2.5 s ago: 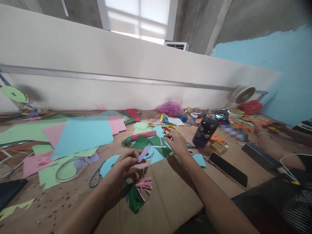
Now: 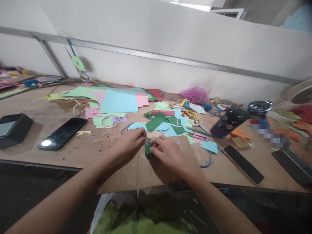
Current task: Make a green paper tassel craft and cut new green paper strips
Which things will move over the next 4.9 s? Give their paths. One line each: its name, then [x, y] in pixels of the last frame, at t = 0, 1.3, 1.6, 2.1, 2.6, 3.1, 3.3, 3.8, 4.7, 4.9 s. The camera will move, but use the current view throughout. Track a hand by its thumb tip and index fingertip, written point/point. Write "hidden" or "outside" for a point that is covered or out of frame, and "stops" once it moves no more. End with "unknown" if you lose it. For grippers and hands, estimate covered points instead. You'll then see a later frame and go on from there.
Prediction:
green paper tassel: [148, 150] [170, 140] [164, 137] [161, 137] [160, 139] [159, 141] [159, 140] [158, 141] [156, 138] [156, 138]
right hand: [153, 148]/[153, 148] [171, 138]/[176, 137] [165, 135]/[164, 128] [161, 135]/[156, 133] [159, 136]/[154, 136] [160, 138]/[153, 135] [160, 136]/[154, 133] [157, 136]/[153, 134] [161, 133]/[158, 137] [162, 134]/[159, 136]

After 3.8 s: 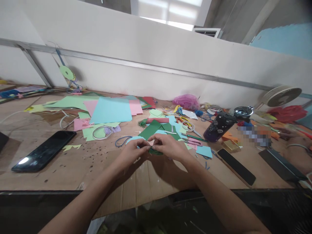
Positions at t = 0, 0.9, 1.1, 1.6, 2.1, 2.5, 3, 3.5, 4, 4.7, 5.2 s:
right hand: [154, 146]/[149, 143] [157, 143]/[155, 147] [159, 143]/[156, 146] [151, 146]/[150, 147] [154, 146]/[152, 149] [154, 146]/[152, 149] [156, 150]/[150, 142] [152, 148]/[149, 146] [150, 147]/[149, 147] [152, 146]/[151, 147] [152, 144]/[152, 148]

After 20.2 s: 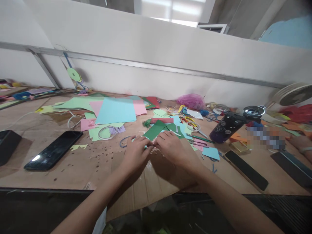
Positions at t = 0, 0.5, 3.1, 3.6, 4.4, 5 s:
green paper tassel: hidden [157, 143] hidden [153, 134] stops
pink paper tassel with blue cord: [155, 150] [153, 150] hidden [151, 147] stops
small purple paper strip: hidden hidden [168, 148] [156, 147] [154, 144] [152, 146]
right hand: [157, 144]/[158, 146] [158, 144]/[156, 143] [173, 148]/[173, 149] [155, 145]/[152, 144] [155, 144]/[155, 141] [153, 146]/[153, 143]

